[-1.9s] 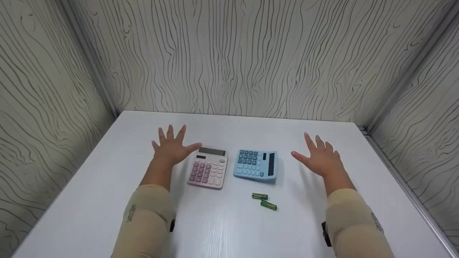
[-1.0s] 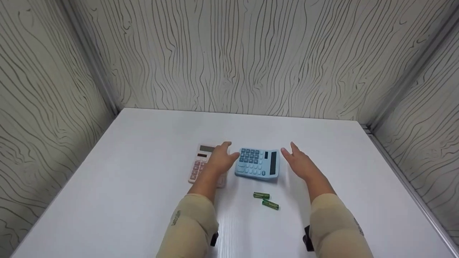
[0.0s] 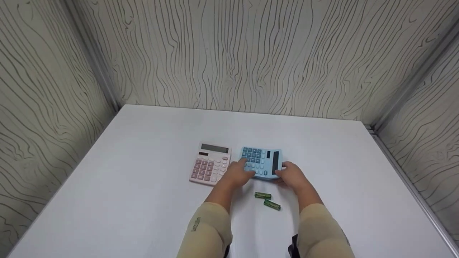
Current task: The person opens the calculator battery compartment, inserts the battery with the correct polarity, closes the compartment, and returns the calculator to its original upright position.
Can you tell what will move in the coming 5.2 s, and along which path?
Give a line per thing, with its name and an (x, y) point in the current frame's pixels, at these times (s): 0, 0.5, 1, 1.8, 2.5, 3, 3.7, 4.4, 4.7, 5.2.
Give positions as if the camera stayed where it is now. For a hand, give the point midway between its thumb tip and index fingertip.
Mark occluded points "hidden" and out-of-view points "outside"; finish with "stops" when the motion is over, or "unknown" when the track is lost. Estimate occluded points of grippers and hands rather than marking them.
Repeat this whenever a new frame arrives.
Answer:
blue calculator: (260, 163) (261, 162) (264, 152) (266, 154) (264, 162) (264, 157) (259, 148) (266, 142) (263, 145) (256, 147)
left hand: (256, 170) (257, 168) (251, 157) (243, 151) (255, 159) (259, 164) (265, 158) (266, 152) (260, 148) (258, 149)
right hand: (283, 173) (286, 173) (289, 163) (293, 156) (286, 151) (285, 140) (265, 148) (270, 142) (266, 145) (262, 146)

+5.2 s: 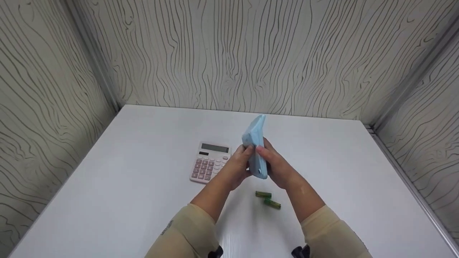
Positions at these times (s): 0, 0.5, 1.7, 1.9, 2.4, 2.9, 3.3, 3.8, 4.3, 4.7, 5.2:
blue calculator: (256, 146) (254, 148) (248, 164) (245, 170) (244, 186) (240, 204) (239, 212) stops
blue battery cover: hidden (247, 138) (248, 152) (246, 157) (244, 173) (240, 191) (238, 199) stops
left hand: (258, 148) (251, 150) (237, 160) (235, 164) (233, 181) (229, 200) (227, 209) stops
right hand: (262, 145) (265, 144) (266, 161) (264, 167) (262, 183) (258, 200) (256, 207) (255, 209) (256, 210) (256, 205) (246, 200)

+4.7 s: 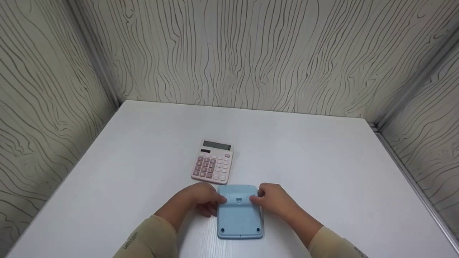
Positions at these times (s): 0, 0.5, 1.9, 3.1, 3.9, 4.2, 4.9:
blue battery cover: (239, 196) (238, 196) (237, 193) (247, 177) (273, 178) stops
right hand: (259, 204) (248, 199) (244, 202) (255, 186) (280, 186) (279, 187) (278, 189)

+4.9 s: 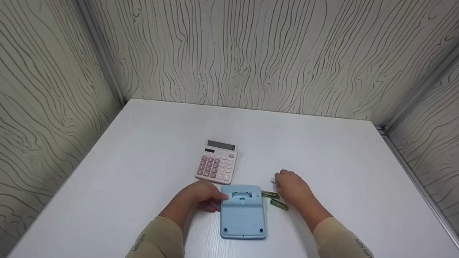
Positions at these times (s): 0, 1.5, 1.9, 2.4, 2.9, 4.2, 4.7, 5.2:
green battery: (270, 194) (265, 192) (266, 187) (266, 178) (259, 180) (243, 186) (239, 190) (236, 193)
right hand: (282, 191) (270, 198) (271, 195) (268, 188) (261, 183) (244, 194) (240, 196) (241, 201)

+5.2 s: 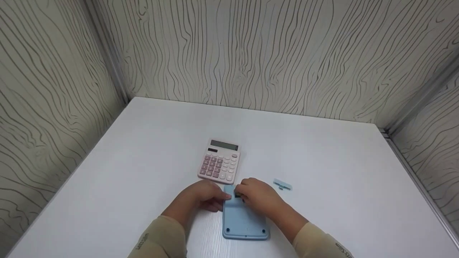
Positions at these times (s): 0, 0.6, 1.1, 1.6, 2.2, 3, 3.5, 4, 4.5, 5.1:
blue battery cover: (283, 184) (283, 184) (283, 184) (283, 184) (283, 184) (283, 184) (278, 183) (280, 182) (277, 180) (254, 182)
right hand: (243, 201) (244, 204) (244, 203) (244, 202) (246, 202) (281, 186) (283, 191) (286, 191) (284, 187) (262, 189)

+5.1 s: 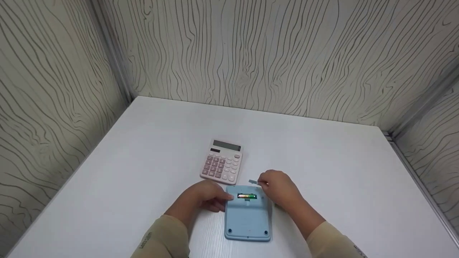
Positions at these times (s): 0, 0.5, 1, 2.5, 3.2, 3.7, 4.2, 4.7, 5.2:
blue battery cover: (257, 183) (246, 189) (244, 189) (244, 193) (243, 198) (243, 198) (247, 198) stops
right hand: (264, 190) (254, 197) (253, 200) (252, 204) (252, 206) (252, 208) (258, 204) (266, 203) (268, 204)

